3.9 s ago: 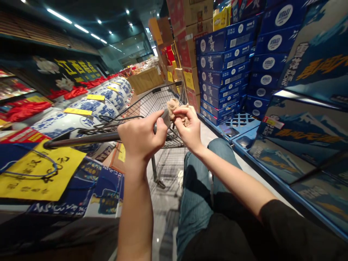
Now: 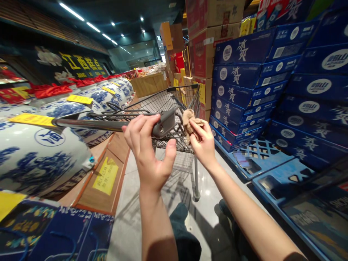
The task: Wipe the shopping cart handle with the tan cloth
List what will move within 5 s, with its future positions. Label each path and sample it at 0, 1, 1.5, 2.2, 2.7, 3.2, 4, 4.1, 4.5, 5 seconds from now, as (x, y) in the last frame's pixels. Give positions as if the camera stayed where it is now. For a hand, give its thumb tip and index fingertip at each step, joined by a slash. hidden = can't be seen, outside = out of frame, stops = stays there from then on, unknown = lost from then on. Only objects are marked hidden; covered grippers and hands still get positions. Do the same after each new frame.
tan cloth: (190, 123) (189, 123) (182, 122) (170, 133) (201, 127) (217, 116) (291, 96) (306, 94) (239, 99) (198, 117)
wire shopping cart: (163, 122) (169, 120) (167, 123) (155, 122) (151, 130) (152, 129) (167, 128) (171, 127) (182, 122) (193, 120)
left hand: (172, 141)/(162, 118) (166, 138)/(162, 123) (167, 140)/(162, 122) (140, 137)/(130, 123) (158, 139)/(146, 122) (177, 128)/(167, 116) (119, 131)/(112, 118) (124, 129)/(117, 121) (152, 127)/(141, 116) (170, 137)/(157, 111)
right hand: (190, 135)/(181, 121) (189, 134)/(180, 122) (188, 136)/(178, 123) (179, 152)/(160, 133) (189, 144)/(187, 126) (197, 136)/(210, 110) (252, 105)/(254, 82) (246, 107)/(248, 82) (231, 122)/(222, 108) (193, 151)/(180, 131)

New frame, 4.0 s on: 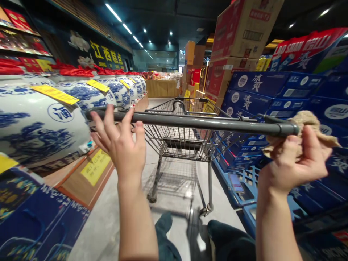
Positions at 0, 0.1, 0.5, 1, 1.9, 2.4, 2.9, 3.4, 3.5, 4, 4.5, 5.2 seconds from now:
tan cloth: (303, 132) (318, 133) (257, 123) (220, 129) (213, 133) (241, 155) (208, 173) (158, 140) (168, 156) (144, 143) (163, 146) (170, 139)
wire shopping cart: (184, 132) (185, 132) (198, 130) (212, 131) (197, 135) (198, 134) (186, 131) (177, 131) (174, 131) (156, 132) stops
left hand: (142, 123)/(140, 110) (145, 123)/(140, 113) (172, 127)/(164, 115) (188, 140)/(184, 115) (204, 138)/(195, 123) (215, 157)/(222, 140) (217, 183)/(217, 162) (161, 153)/(167, 118) (175, 172)/(176, 139) (149, 145)/(146, 132) (165, 146)/(164, 134) (171, 140)/(168, 123)
right hand: (267, 131)/(271, 112) (262, 131)/(267, 111) (244, 141)/(241, 127) (206, 159)/(204, 136) (229, 137)/(226, 122) (260, 133)/(250, 122) (215, 156)/(205, 129) (201, 146)/(199, 127) (202, 146)/(201, 128) (206, 151)/(205, 129) (207, 144)/(210, 119) (198, 153)/(197, 123)

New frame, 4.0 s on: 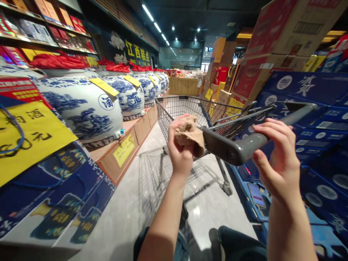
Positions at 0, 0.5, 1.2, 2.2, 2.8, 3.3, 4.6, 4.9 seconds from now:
tan cloth: (190, 135) (202, 140) (201, 135) (200, 136) (218, 133) (233, 141) (222, 154) (230, 153)
wire shopping cart: (196, 127) (196, 129) (196, 128) (198, 127) (207, 128) (198, 129) (181, 133) (179, 133)
left hand: (195, 138)/(191, 125) (204, 141)/(205, 130) (201, 137)/(203, 120) (201, 136)/(203, 121) (217, 136)/(221, 129) (228, 145)/(235, 132) (215, 139)/(218, 130) (212, 140)/(216, 131)
right hand: (250, 152)/(252, 130) (249, 146)/(259, 120) (237, 153)/(248, 122) (262, 140)/(269, 120) (303, 141)/(310, 120) unknown

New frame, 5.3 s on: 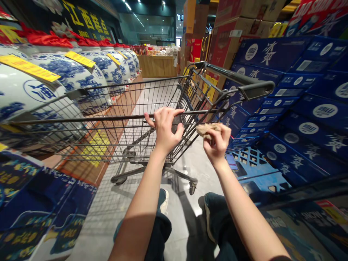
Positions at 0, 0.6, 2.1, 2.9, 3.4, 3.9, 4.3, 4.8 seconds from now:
tan cloth: (208, 130) (203, 127) (178, 114) (151, 123) (161, 122) (150, 124) (143, 126) (84, 137)
wire shopping cart: (141, 120) (143, 119) (140, 121) (149, 126) (157, 124) stops
left hand: (179, 123)/(183, 113) (184, 127)/(187, 109) (179, 116)/(177, 109) (151, 122)/(146, 118) (158, 125)/(158, 114) (146, 127)/(143, 118) (142, 128)/(139, 123) (88, 138)/(82, 132)
right hand: (209, 136)/(205, 131) (201, 135)/(199, 126) (189, 131)/(194, 108) (206, 125)/(211, 105) (202, 128)/(204, 106) stops

